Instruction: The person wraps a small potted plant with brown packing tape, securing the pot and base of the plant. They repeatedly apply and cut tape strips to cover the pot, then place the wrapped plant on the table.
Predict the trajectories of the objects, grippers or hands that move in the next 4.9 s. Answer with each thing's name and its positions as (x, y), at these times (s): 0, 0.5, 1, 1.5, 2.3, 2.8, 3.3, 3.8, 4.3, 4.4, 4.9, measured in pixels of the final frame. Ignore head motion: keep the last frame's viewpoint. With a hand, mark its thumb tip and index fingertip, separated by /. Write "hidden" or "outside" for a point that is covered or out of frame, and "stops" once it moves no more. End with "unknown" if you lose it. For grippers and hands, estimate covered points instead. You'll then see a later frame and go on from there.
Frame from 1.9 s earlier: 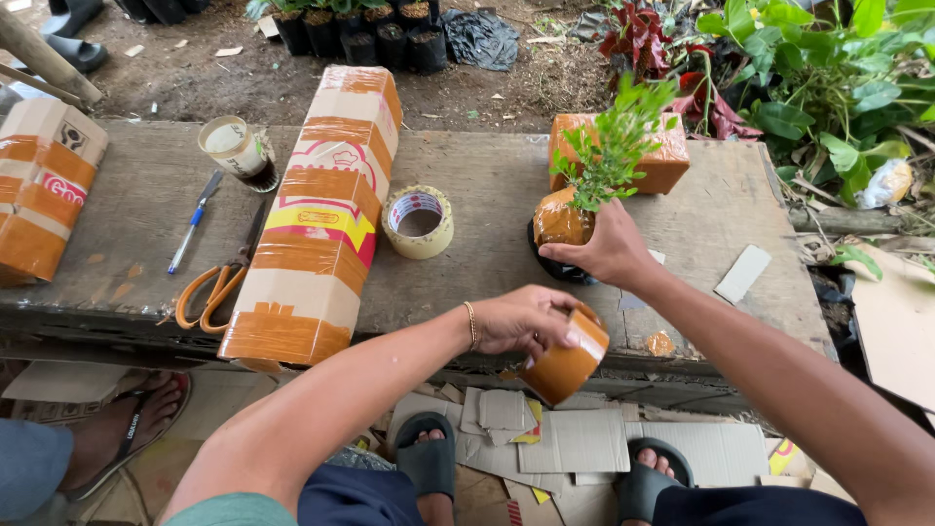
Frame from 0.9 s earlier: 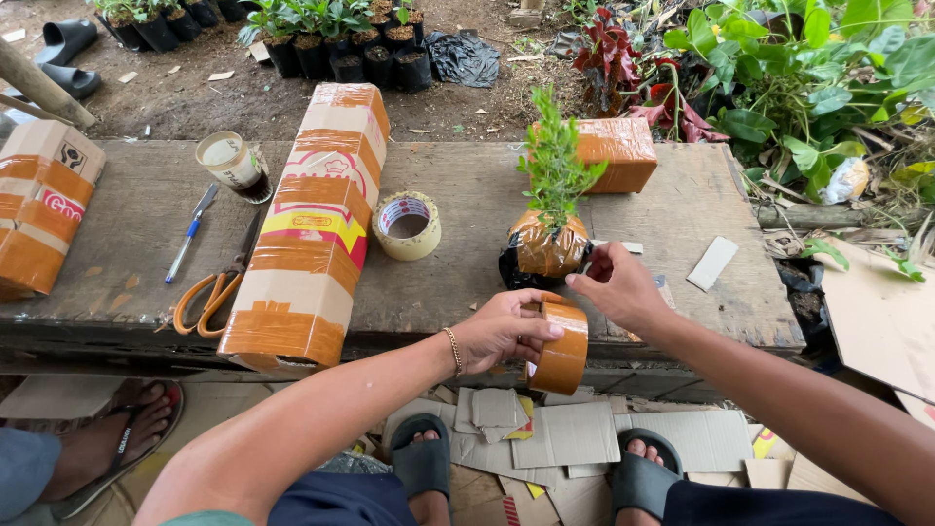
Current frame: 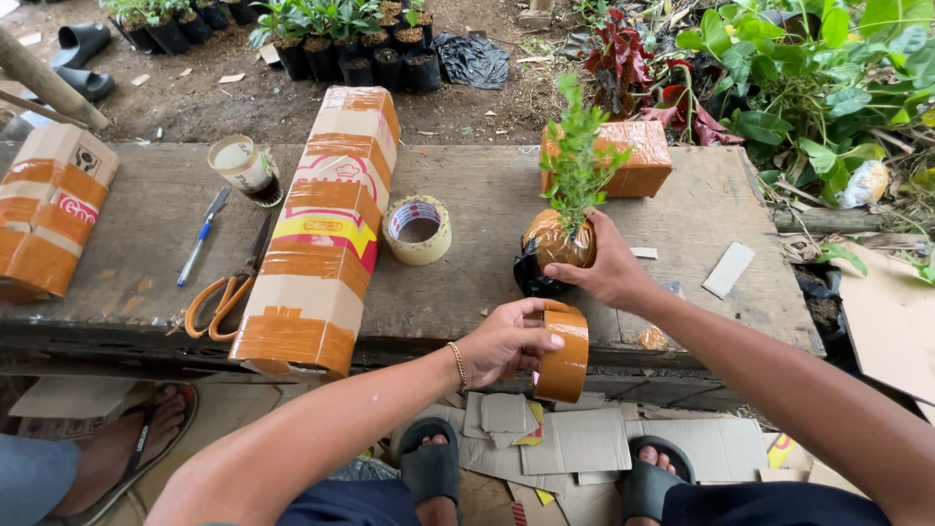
brown packing tape roll: (561, 352) (565, 355) (565, 358) (566, 357) (601, 310) (619, 306) (626, 294) (675, 269) (663, 267) (664, 271) (658, 259)
left hand: (558, 339)/(565, 311) (562, 340)/(568, 311) (564, 343)/(570, 315) (565, 343)/(569, 315) (581, 291)/(575, 278) (565, 288)/(565, 300) (568, 287)/(571, 299) (540, 262)/(541, 273) (539, 251)/(523, 265) (542, 251)/(524, 266) (537, 240)/(519, 259)
right hand: (546, 271)/(584, 210) (551, 246)/(561, 224) (571, 236)/(567, 221) (569, 233)/(566, 222) (605, 357)/(622, 298) (650, 341)/(626, 282) (640, 333)/(623, 274) (650, 296)/(677, 243) (651, 244)/(656, 245) (649, 238)/(655, 239) (648, 229)/(651, 227)

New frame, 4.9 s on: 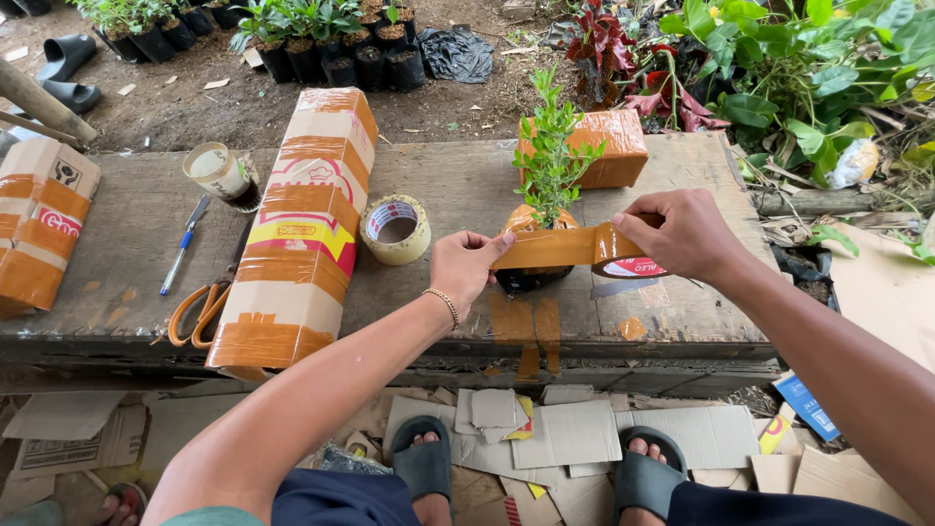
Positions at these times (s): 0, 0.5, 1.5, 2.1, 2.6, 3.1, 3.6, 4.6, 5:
brown packing tape roll: (633, 250) (632, 248) (629, 245) (627, 245) (623, 247) (628, 252) (617, 263) (545, 304) (539, 299)
left hand: (512, 234)/(496, 254) (511, 232)/(496, 253) (509, 231)/(494, 251) (510, 231)/(493, 251) (509, 235)/(501, 254) (487, 236)/(481, 256) (588, 261)/(518, 202) (543, 249)/(539, 199) (557, 240)/(551, 200)
right hand: (621, 220)/(626, 217) (620, 218)/(625, 218) (616, 213)/(623, 216) (609, 214)/(617, 215) (605, 218)/(611, 219) (610, 225)/(616, 225) (605, 229)/(612, 234) (544, 283)/(536, 294) (536, 299)/(529, 314)

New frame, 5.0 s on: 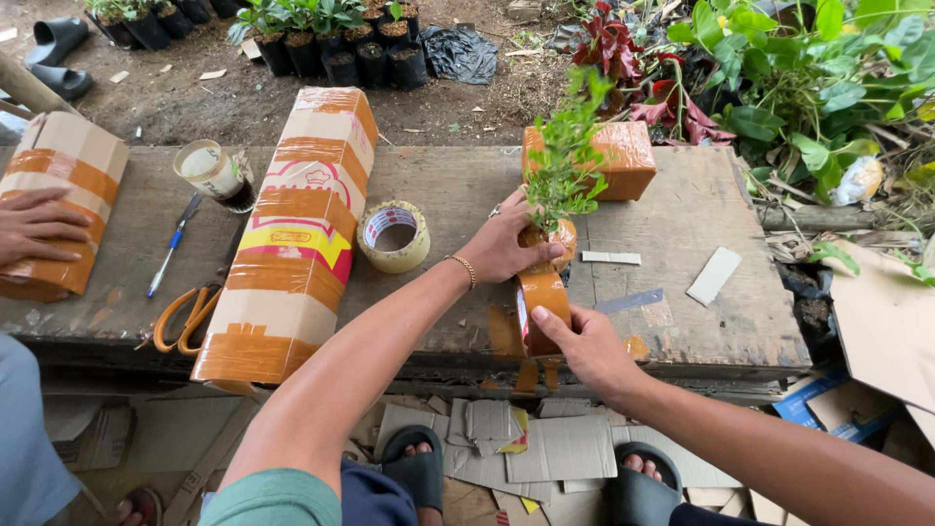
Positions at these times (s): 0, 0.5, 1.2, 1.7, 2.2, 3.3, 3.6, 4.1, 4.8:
small plant in taped black pot: (551, 238) (552, 245) (535, 241) stops
brown packing tape roll: (542, 311) (543, 318) (540, 318) (545, 320) (549, 325) (551, 340) stops
thin metal cutter blade: (630, 301) (630, 301) (630, 301) (630, 301) (630, 301) (615, 320) (621, 322) (609, 332) (585, 285)
left hand: (563, 252)/(558, 210) (560, 262)/(541, 229) (527, 290)/(522, 288) (546, 314)/(528, 280) (548, 308)/(536, 294) (541, 300)/(549, 300) (547, 319)/(554, 305) stops
right hand: (540, 311)/(531, 326) (537, 300)/(532, 325) (632, 323)/(622, 301) (559, 268)/(591, 204) (520, 261)/(536, 238) (640, 333)/(644, 318) (644, 333)/(650, 322) (625, 346)/(638, 330) (612, 285)/(614, 274)

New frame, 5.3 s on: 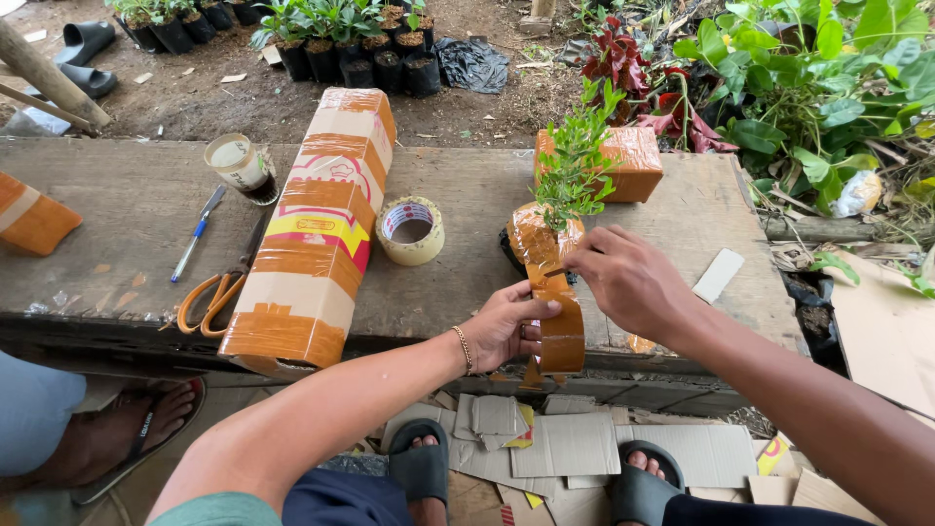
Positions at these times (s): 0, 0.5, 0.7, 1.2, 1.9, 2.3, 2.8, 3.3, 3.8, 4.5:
small plant in taped black pot: (544, 235) (544, 235) (544, 235) (544, 235) (531, 232) (536, 230) (541, 230) (539, 238) (599, 231) (585, 241)
brown packing tape roll: (558, 332) (560, 332) (560, 331) (557, 330) (556, 330) (536, 351) (545, 352) (540, 328) (535, 313) (548, 320)
thin metal cutter blade: (558, 272) (557, 266) (569, 273) (595, 287) (610, 279) stops
left hand: (557, 305)/(557, 295) (558, 304)/(560, 294) (560, 301)/(561, 293) (555, 301)/(561, 293) (551, 302)/(555, 293) (546, 321)/(561, 322) (554, 325)/(570, 321) (539, 313)/(553, 287) (533, 298)/(541, 276) (547, 304)/(560, 281)
right hand: (584, 271)/(569, 262) (584, 269)/(566, 262) (589, 274)/(564, 264) (610, 279)/(607, 274) (518, 264)/(534, 226) (518, 263)/(547, 221) (522, 269)/(543, 220) (545, 275)/(549, 205) (614, 258)/(609, 217) (654, 256)/(624, 222)

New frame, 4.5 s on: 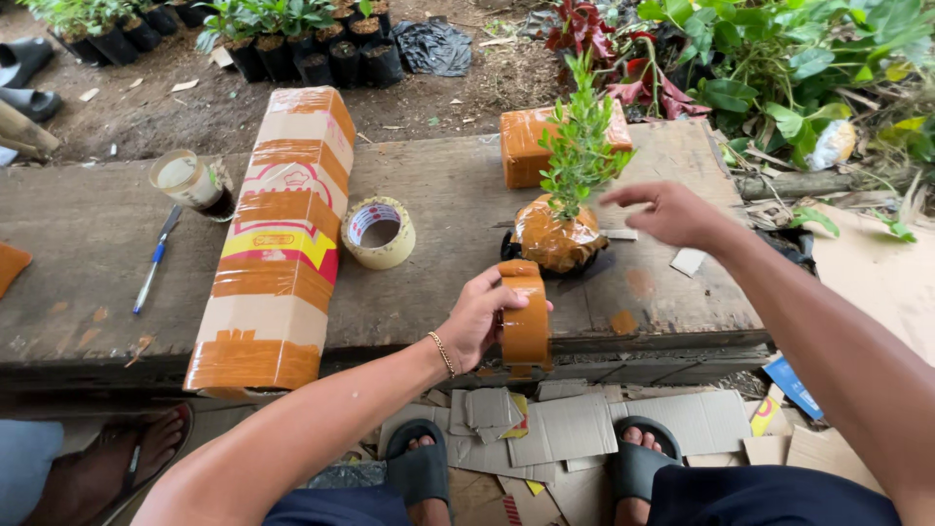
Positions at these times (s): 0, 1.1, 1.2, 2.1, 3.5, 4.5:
small plant in taped black pot: (555, 234) (555, 234) (555, 234) (544, 233) (547, 240) (571, 245)
brown packing tape roll: (523, 316) (541, 330) (533, 328) (527, 314) (530, 335) (511, 329)
thin metal cutter blade: (583, 275) (583, 275) (583, 275) (583, 275) (686, 242) (715, 238)
left hand: (519, 299)/(532, 274) (541, 308)/(554, 287) (531, 305)/(543, 285) (526, 295)/(540, 276) (529, 312)/(541, 294) (509, 311)/(524, 289)
right hand: (627, 236)/(594, 204) (630, 183)/(638, 151) (636, 159)/(653, 138) (594, 227)/(561, 203) (648, 280)/(687, 215) (582, 251)/(586, 208)

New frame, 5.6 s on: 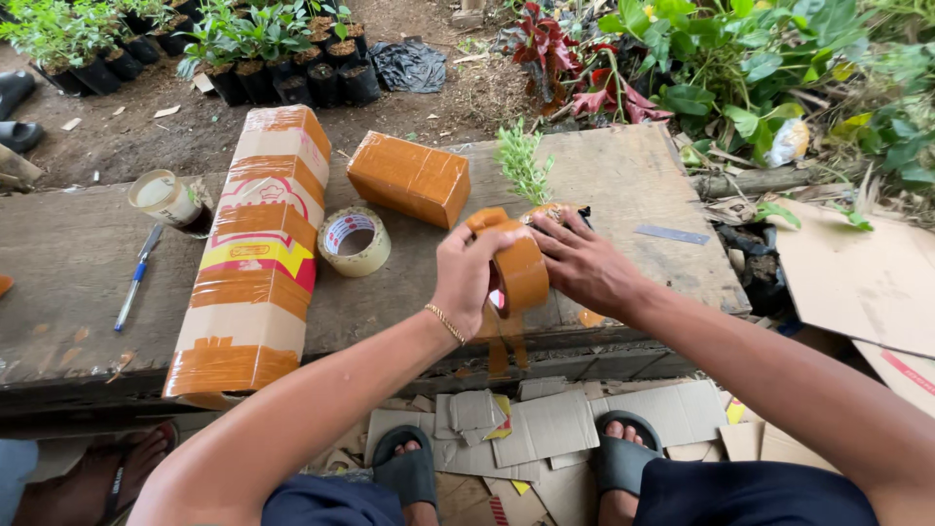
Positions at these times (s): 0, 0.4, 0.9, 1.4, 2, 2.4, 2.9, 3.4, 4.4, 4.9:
small plant in taped black pot: (555, 226) (548, 234) (548, 234) (548, 234) (548, 234) (548, 234) (548, 234) (542, 234) (571, 236) (569, 240)
brown packing tape roll: (513, 266) (522, 200) (577, 240) (590, 263) (580, 274) (578, 268) (579, 274) (578, 272) (576, 320) (572, 332)
left hand: (505, 233)/(505, 220) (519, 161)/(513, 145) (565, 185)/(551, 208) (574, 211)/(573, 216) (554, 192)/(550, 192) (552, 198)/(548, 194) (552, 177)/(540, 159) (573, 192)/(585, 197) (588, 226)/(591, 200) (587, 249)/(589, 199)
right hand: (546, 278)/(525, 248) (588, 256)/(588, 213) (571, 298)/(580, 264) (591, 298)/(591, 284) (586, 261)/(571, 255) (582, 246)/(570, 242) (576, 258)/(562, 252) (580, 262)/(564, 257) (580, 299)/(565, 318) (579, 312)/(563, 322)

